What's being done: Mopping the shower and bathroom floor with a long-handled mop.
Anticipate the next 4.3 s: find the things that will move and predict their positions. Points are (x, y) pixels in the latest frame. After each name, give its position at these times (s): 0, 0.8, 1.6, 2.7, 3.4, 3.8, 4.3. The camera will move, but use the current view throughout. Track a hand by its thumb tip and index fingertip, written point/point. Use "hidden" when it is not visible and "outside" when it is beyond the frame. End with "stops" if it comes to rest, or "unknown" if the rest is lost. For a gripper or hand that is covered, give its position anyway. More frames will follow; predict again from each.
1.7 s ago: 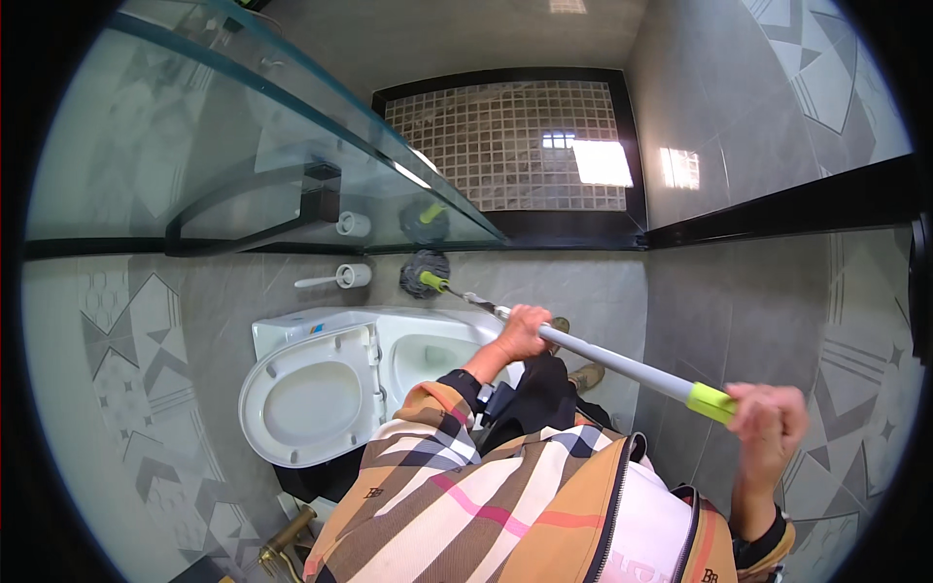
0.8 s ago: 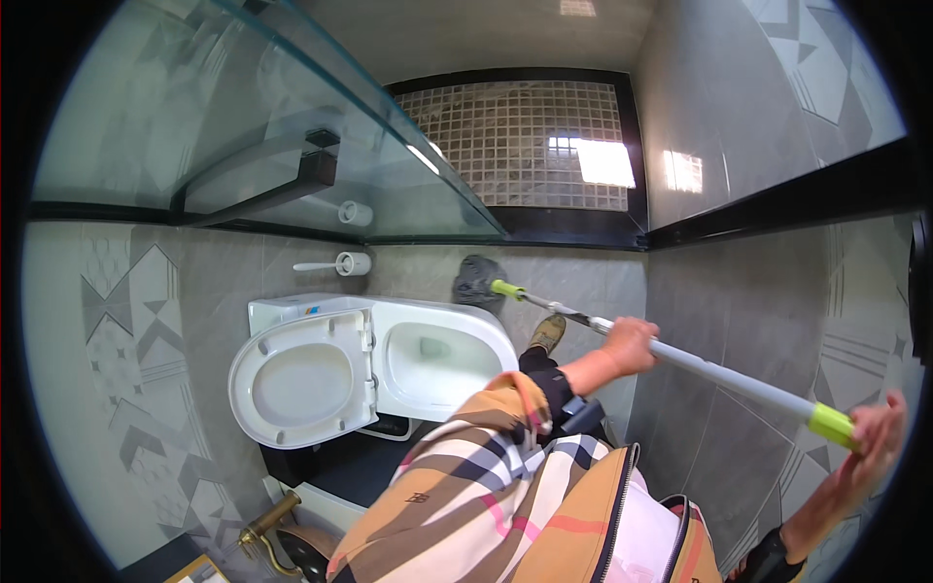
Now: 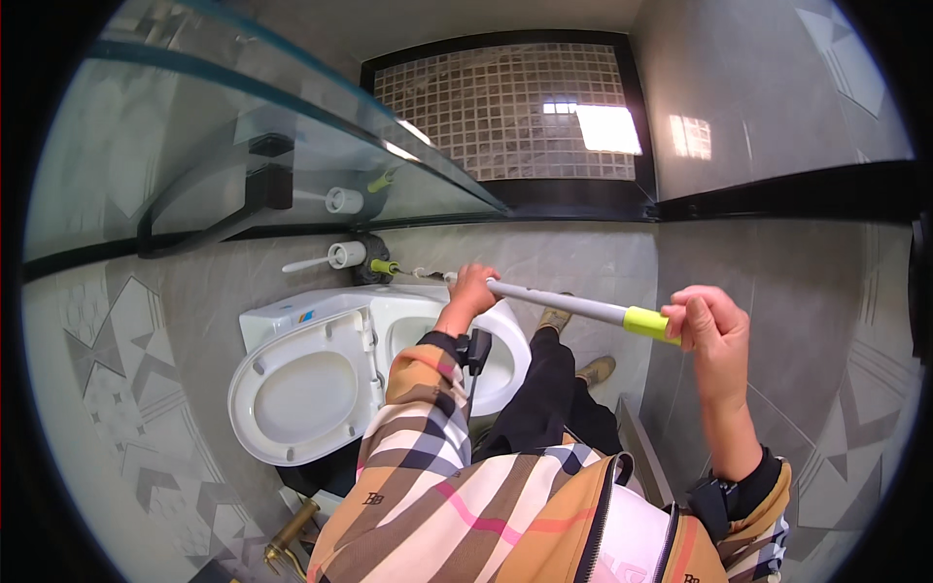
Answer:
long-handled mop with green grip: (507, 290) (709, 486) (695, 528) (639, 520) (742, 469) (754, 473) (745, 471)
frosted glass door with brown frame: (641, 452) (641, 452) (641, 452) (641, 452) outside outside outside
left hand: (501, 296)/(496, 281) (689, 451)/(697, 439) (666, 464)/(677, 460) (628, 525)/(641, 515) (737, 480)/(737, 479) (738, 490)/(738, 487) (726, 490)/(728, 490)
right hand: (695, 296)/(679, 301) outside outside outside outside outside outside

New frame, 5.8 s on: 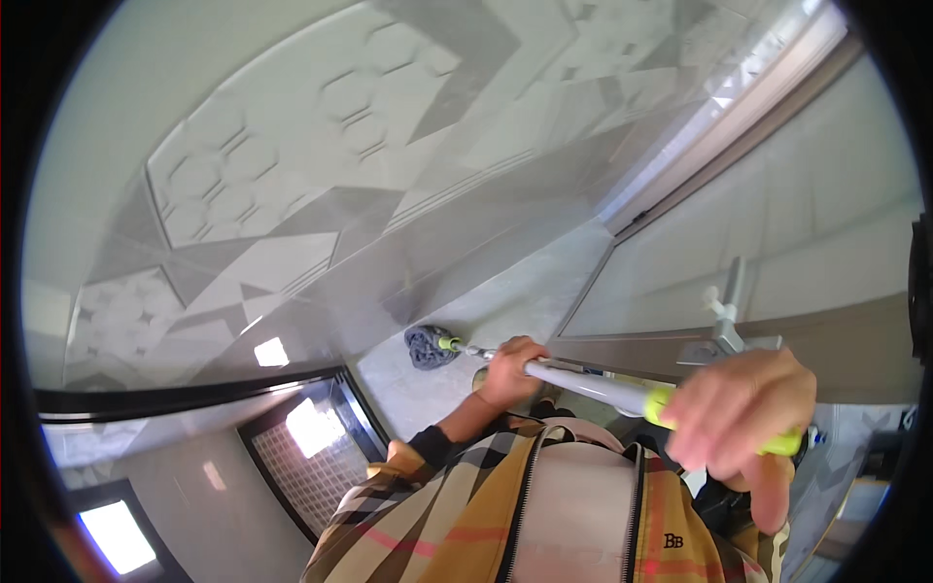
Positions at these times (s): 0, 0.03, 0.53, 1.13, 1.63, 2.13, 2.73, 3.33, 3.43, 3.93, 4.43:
long-handled mop with green grip: (542, 372) (539, 372) (602, 321) (663, 294) (612, 300) (575, 360) (370, 360) (322, 412) (330, 402) (332, 433) (363, 449)
frosted glass door with brown frame: (729, 255) (729, 255) (729, 255) (729, 255) (729, 255) (729, 255) (729, 255) (758, 239) (729, 203) (671, 149) (664, 149)
left hand: (546, 364)/(543, 358) (546, 362)/(544, 357) (603, 327)/(611, 320) (670, 292)/(668, 284) (622, 309)/(612, 304) (572, 368)/(564, 362) (405, 352)/(402, 363) (344, 389)/(346, 401) (351, 382)/(354, 395) (351, 406)/(358, 416) (383, 416)/(391, 425)
right hand: (784, 515)/(748, 394) (782, 505)/(741, 418) (744, 438)/(739, 443) (623, 549)/(637, 520) (669, 389)/(650, 373) (745, 401)/(729, 361) (862, 419)/(863, 397) (704, 330)/(702, 312) (689, 313)/(691, 290) (610, 225)/(625, 211) (607, 231)/(629, 219)

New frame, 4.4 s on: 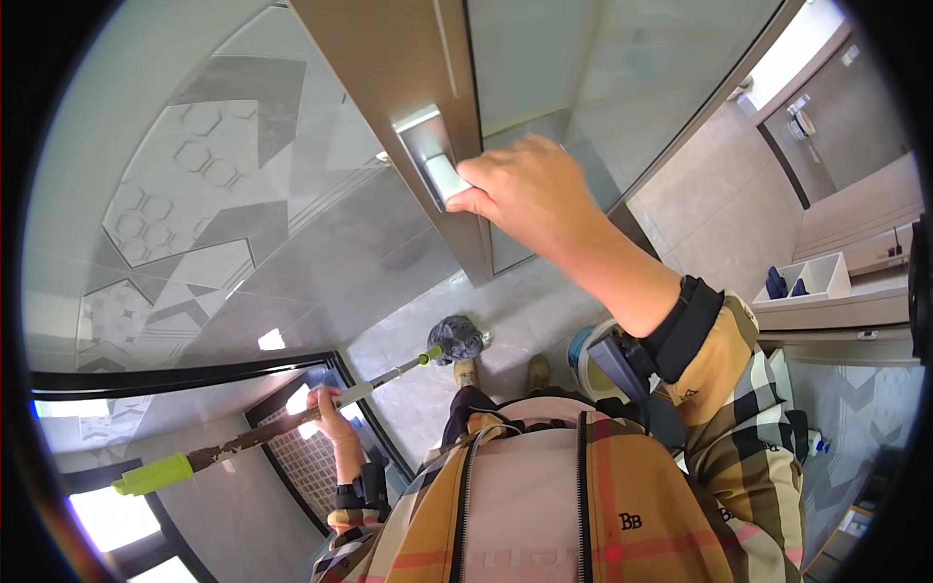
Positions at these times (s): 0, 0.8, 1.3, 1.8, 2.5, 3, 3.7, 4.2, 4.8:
long-handled mop with green grip: (303, 417) (319, 398) (335, 378) (491, 309) (491, 304) (512, 315) (454, 370) (585, 240) (607, 309)
frosted glass door with brown frame: (561, 102) (589, 424) stops
left hand: (323, 389)/(331, 398) (338, 372)/(345, 380) (361, 350)/(363, 354) (490, 306)/(482, 306) (513, 300)/(508, 295) (513, 335)/(508, 325) (475, 358)/(461, 355) (579, 245)/(569, 243) (593, 309)/(586, 311)
right hand: (460, 207)/(493, 190) (526, 143)/(539, 129) (530, 124)/(517, 92) (701, 113)/(676, 87) (693, 111)/(681, 105) outside (539, 292)/(548, 278) (714, 58)/(703, 74) (654, 114)/(652, 134)

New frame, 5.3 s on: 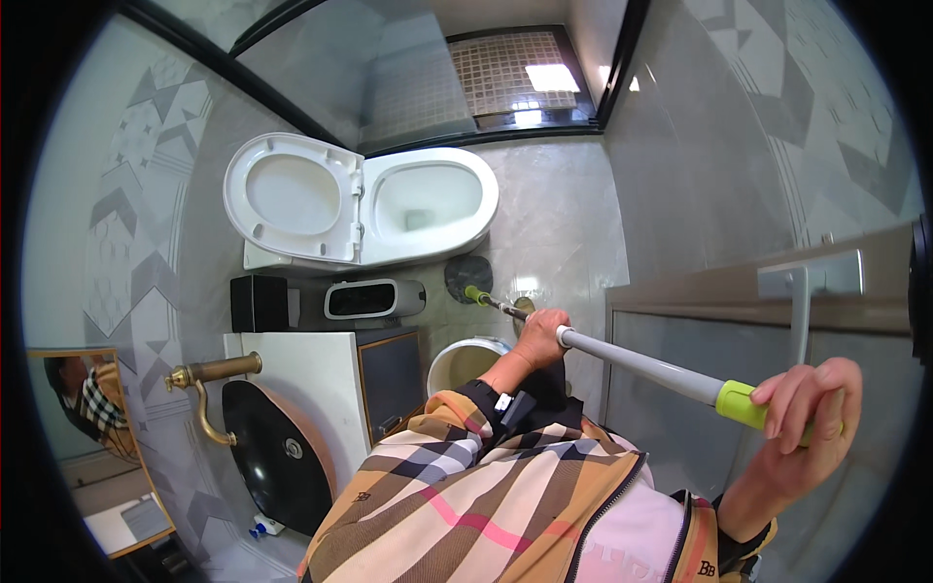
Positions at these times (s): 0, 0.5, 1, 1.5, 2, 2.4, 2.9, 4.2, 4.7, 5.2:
long-handled mop with green grip: (571, 338) (530, 274) (494, 274) (488, 287) (493, 261) (543, 284) (532, 308) (520, 343) (553, 366) (530, 352)
left hand: (568, 335)/(564, 328) (555, 301)/(552, 294) (523, 293)/(521, 288) (517, 303)/(514, 297) (537, 270)/(531, 268) (559, 293)/(561, 291) (541, 322)/(546, 313) (531, 334)/(529, 331) (555, 359)/(555, 355) (522, 349)/(528, 340)
right hand: (843, 395)/(814, 380) (842, 156)/(815, 145) (755, 144)/(732, 147) (742, 174)/(720, 177) (747, 191)/(737, 230) (849, 245)/(827, 249) (802, 303)/(782, 302) (786, 346)/(758, 348) (831, 449)/(812, 443) (823, 413)/(816, 393)

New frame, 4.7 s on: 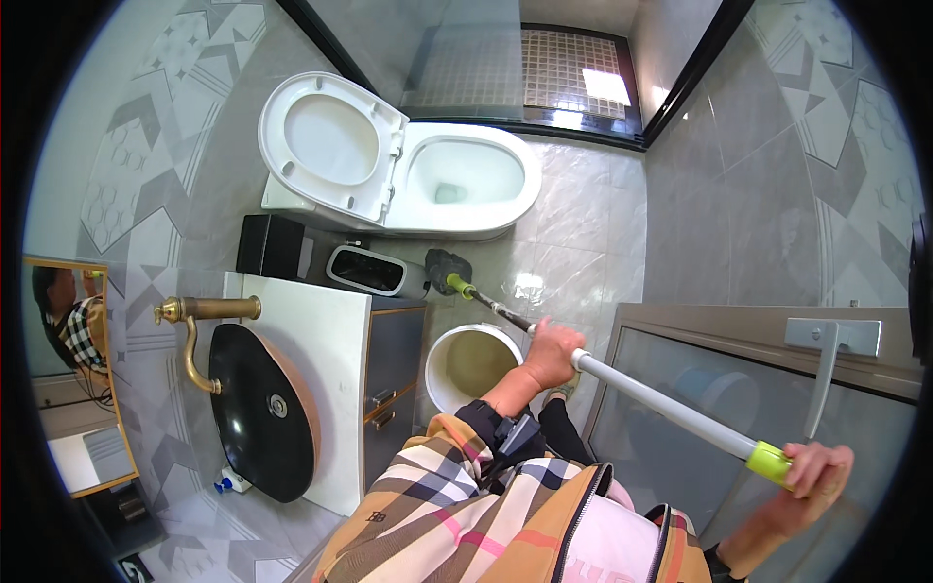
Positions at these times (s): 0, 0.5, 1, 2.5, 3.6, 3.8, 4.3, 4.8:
long-handled mop with green grip: (586, 361) (563, 345) (547, 331) (569, 429) (649, 572) (656, 553) (678, 401) (669, 367)
left hand: (573, 358)/(574, 354) (544, 342)/(552, 334) (533, 331)/(539, 323) (537, 390)/(544, 376) (617, 519)/(634, 519) (619, 505)/(632, 508) (638, 364)/(657, 362) (634, 336)/(648, 331)
right hand: (839, 464)/(824, 458) (827, 439)/(823, 420) (740, 432)/(726, 436) (674, 567)/(673, 550) unknown

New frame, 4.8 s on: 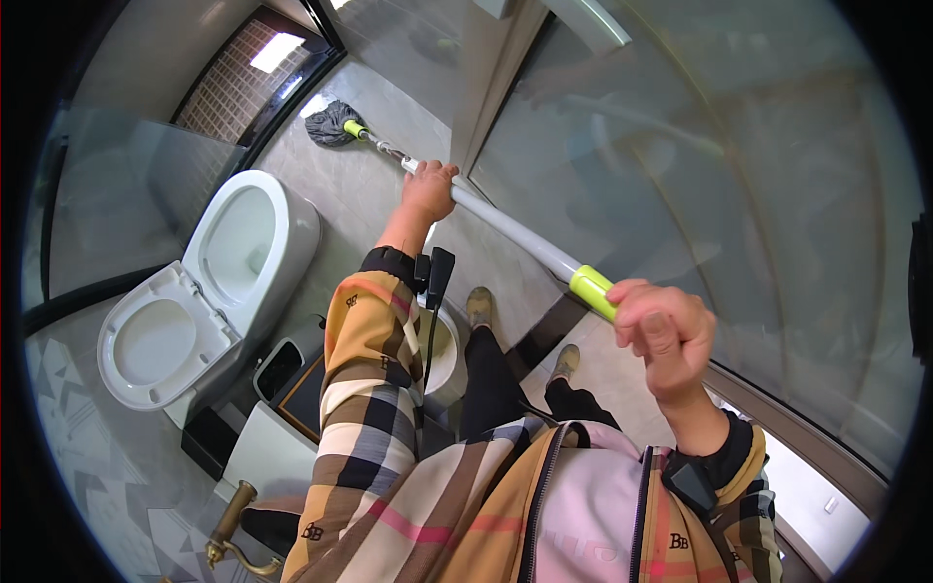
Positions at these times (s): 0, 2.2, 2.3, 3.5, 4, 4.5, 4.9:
long-handled mop with green grip: (464, 197) (611, 414) (601, 407) (681, 485) (659, 498) (644, 470) (668, 442)
left hand: (446, 194)/(455, 175) (592, 371)/(599, 363) (577, 358)/(582, 350) (654, 419)/(650, 422) (641, 433)/(636, 432) (611, 423)/(615, 421) (654, 431)/(658, 423)
right hand: (645, 319)/(625, 325) (769, 520)/(760, 511) (757, 517)/(746, 507) (804, 527)/(794, 524) (806, 533)/(795, 532) (807, 472)/(806, 464) (834, 422)/(833, 413)

